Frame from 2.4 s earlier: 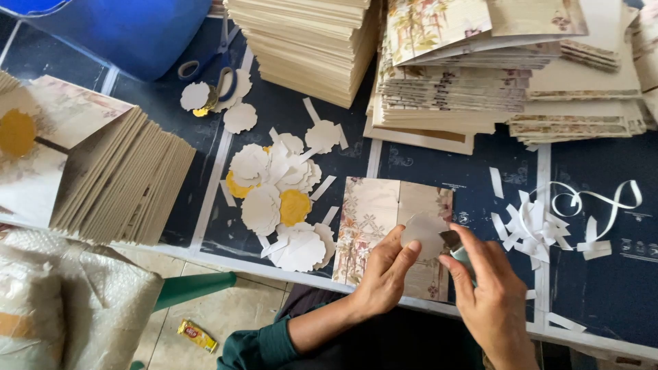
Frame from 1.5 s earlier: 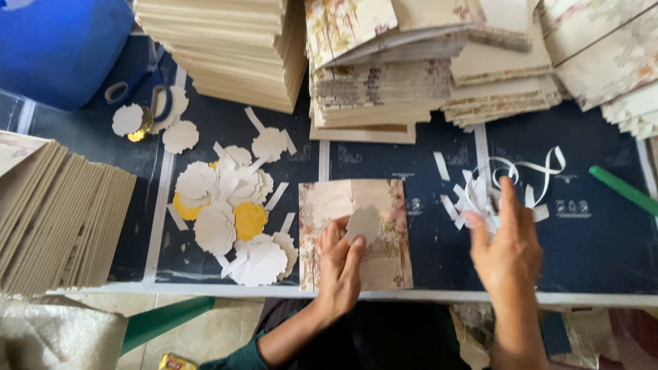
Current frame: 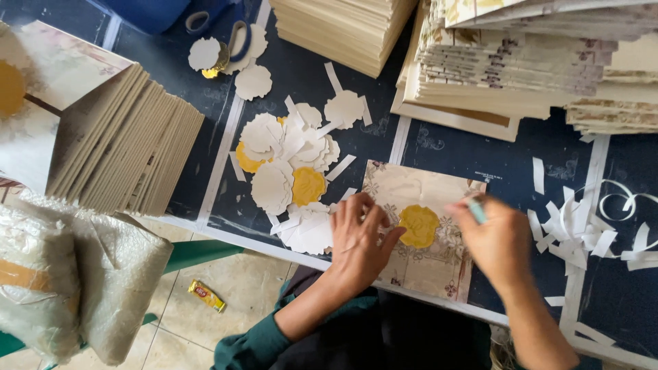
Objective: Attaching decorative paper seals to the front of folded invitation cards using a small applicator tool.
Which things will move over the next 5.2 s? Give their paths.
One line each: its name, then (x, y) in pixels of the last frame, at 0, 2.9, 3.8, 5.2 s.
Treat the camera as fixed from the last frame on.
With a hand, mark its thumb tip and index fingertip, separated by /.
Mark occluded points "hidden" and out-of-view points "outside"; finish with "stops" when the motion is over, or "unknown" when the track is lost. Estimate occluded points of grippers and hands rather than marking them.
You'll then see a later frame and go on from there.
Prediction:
mint green craft knife: (476, 211) (582, 227) (432, 243) (459, 214)
floral folded invitation card: hidden (513, 116) (423, 242) (423, 242)
gold scalloped paper seal: hidden hidden (342, 209) (419, 247)
left hand: (403, 227)/(381, 228) (315, 228)/(296, 215) (334, 195)/(330, 194) (402, 244)/(377, 265)
right hand: (448, 209)/(458, 212) (556, 182)/(562, 181) (428, 261)/(435, 219) (469, 236)/(471, 203)

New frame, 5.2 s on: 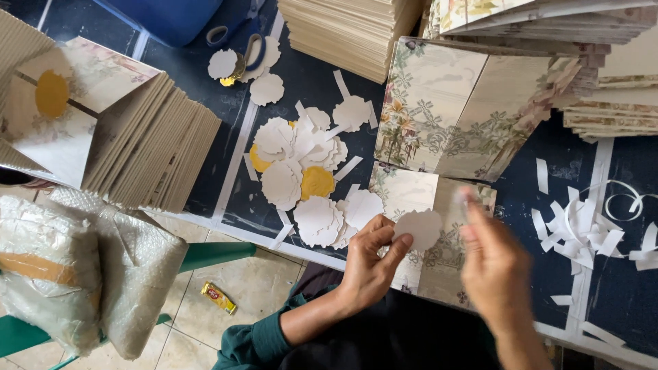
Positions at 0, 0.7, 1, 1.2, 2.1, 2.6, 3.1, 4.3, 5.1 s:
mint green craft knife: (461, 208) (496, 263) (479, 238) (469, 237) (561, 161) (591, 183) (545, 280) (458, 263) (461, 242)
floral folded invitation card: (463, 108) (463, 108) (463, 108) (463, 108) (463, 108) (498, 127) (463, 230) (425, 241) (425, 241)
gold scalloped paper seal: (418, 230) (461, 229) (434, 230) (429, 227) (423, 236) (423, 236) hidden hidden hidden
gold scalloped paper seal: hidden hidden hidden hidden hidden (361, 174) (342, 184) (456, 212) (428, 232)
left hand: (406, 234)/(382, 254) (402, 233)/(407, 211) (408, 229)/(407, 224) (414, 231)/(403, 235) (370, 214)/(355, 185) (350, 173)/(339, 171) (350, 192)/(345, 181) (453, 240)/(456, 224) (416, 235)/(405, 240)
right hand: (471, 228)/(472, 196) (470, 242)/(475, 241) (452, 238)/(457, 227) (444, 236)/(450, 226) (497, 156)/(546, 149) (553, 150)/(563, 161) (507, 267)/(517, 268) (447, 250)/(465, 234) (442, 245)/(447, 221)

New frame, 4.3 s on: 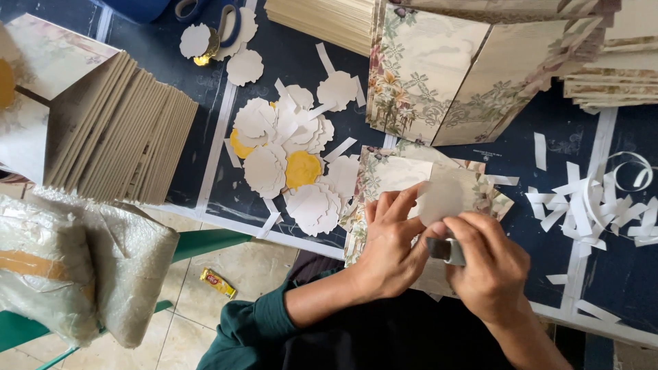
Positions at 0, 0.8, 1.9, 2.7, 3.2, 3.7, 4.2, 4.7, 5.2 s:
mint green craft knife: (447, 251) (453, 226) (585, 128) (586, 159) (588, 154) (616, 264) (450, 231) (556, 215) (495, 234)
floral folded invitation card: (461, 80) (461, 80) (493, 79) (504, 115) (508, 109) (544, 179) (426, 226) stops
gold scalloped paper seal: (442, 200) (416, 220) (410, 232) (410, 232) (410, 232) hidden hidden hidden hidden
gold scalloped paper seal: hidden hidden (308, 204) (361, 122) (352, 70) (344, 65) (419, 200) (429, 216) (453, 221)
left hand: (441, 228)/(446, 209) (405, 221)/(394, 226) (308, 208)/(293, 196) (363, 129)/(362, 122) (377, 100)/(379, 73) (353, 86)/(359, 56) (412, 211)/(414, 201) (418, 222)/(408, 244) (424, 221)/(415, 211)
right hand: (435, 238)/(454, 220) (432, 230)/(438, 205) (545, 113)/(569, 123) (549, 135)/(550, 155) (551, 136)/(561, 147) (615, 221)/(606, 251) (458, 250)/(458, 211) (537, 221)/(558, 205) (461, 230)/(478, 213)

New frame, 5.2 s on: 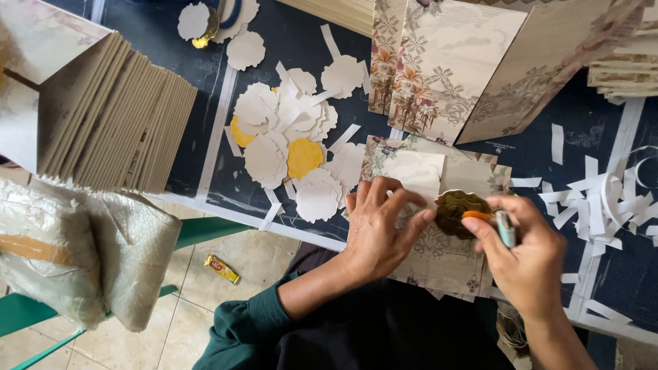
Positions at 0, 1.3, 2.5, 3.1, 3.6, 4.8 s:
mint green craft knife: (505, 228) (573, 104) hidden (571, 225) (479, 226) (557, 90)
floral folded invitation card: (485, 70) (493, 68) (425, 220) stops
floral folded invitation card: hidden hidden (461, 55) (461, 55) (461, 55) (474, 56)
gold scalloped paper seal: (461, 214) (434, 221) hidden hidden hidden hidden
gold scalloped paper seal: hidden (319, 193) (407, 231) (427, 222) (435, 216) (427, 222)
left hand: (430, 214)/(421, 202) (339, 214)/(308, 182) (402, 245)/(388, 252) (414, 234)/(427, 199) (413, 217)/(407, 212) (327, 205)/(304, 167)
right hand: (468, 223)/(487, 206) (521, 103)/(565, 93) (425, 245)/(417, 206) (536, 219)/(589, 206) (449, 227)/(458, 204) (502, 88)/(538, 93)

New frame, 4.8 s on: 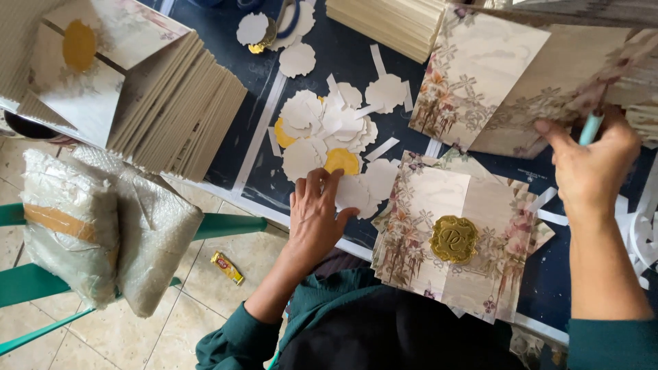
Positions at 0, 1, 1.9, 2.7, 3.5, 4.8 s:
mint green craft knife: (591, 126) (400, 202) hidden (508, 243) (473, 236) (526, 237)
floral folded invitation card: (514, 87) (446, 241) (446, 241) (446, 241) (446, 241) (454, 241)
gold scalloped paper seal: hidden (363, 192) (464, 226) (459, 237) (443, 236) (422, 239)
left hand: (356, 212)/(339, 173) (349, 191)/(343, 198) (451, 235)/(438, 258) (436, 229)/(433, 231) (433, 231)/(414, 240) (414, 166)/(425, 163)
right hand: (537, 119)/(572, 127) (408, 214)/(394, 190) (491, 239)/(495, 204) (475, 243)/(482, 226) (453, 239)/(467, 225) (500, 223)/(492, 221)

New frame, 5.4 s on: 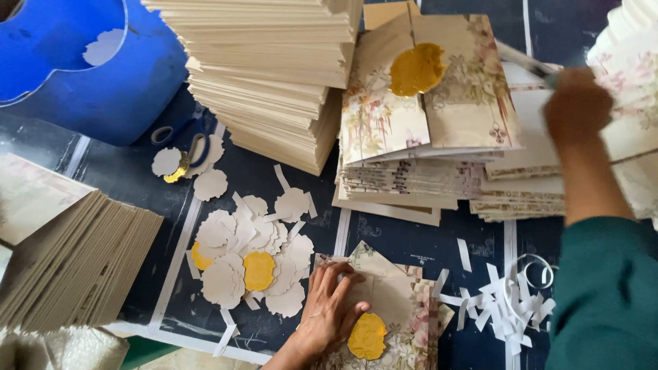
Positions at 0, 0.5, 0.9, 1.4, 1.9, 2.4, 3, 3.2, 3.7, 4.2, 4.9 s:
mint green craft knife: (547, 75) (523, 158) (502, 231) (472, 335) (458, 359) outside (463, 363) (426, 367) (419, 368) (411, 369) (427, 342)
floral folded invitation card: hidden hidden hidden (394, 331) (380, 343) (377, 345) (377, 345) (377, 345) (377, 345) (377, 345) (365, 343)
gold scalloped paper seal: hidden hidden hidden hidden hidden (224, 289) (211, 284) (221, 296) (369, 352) (381, 341) (387, 339)
white backing paper strip: (224, 340) (224, 340) (224, 340) (224, 340) (235, 357) (435, 295) hidden hidden hidden hidden hidden
left hand: (366, 301)/(361, 279) (349, 339)/(344, 314) outside (231, 325)/(208, 299) outside/(239, 366) (425, 317)/(439, 299) (210, 284)/(195, 271) (220, 301)/(214, 295) (359, 358)/(358, 341) (366, 368)/(356, 316) (352, 316)/(351, 281)

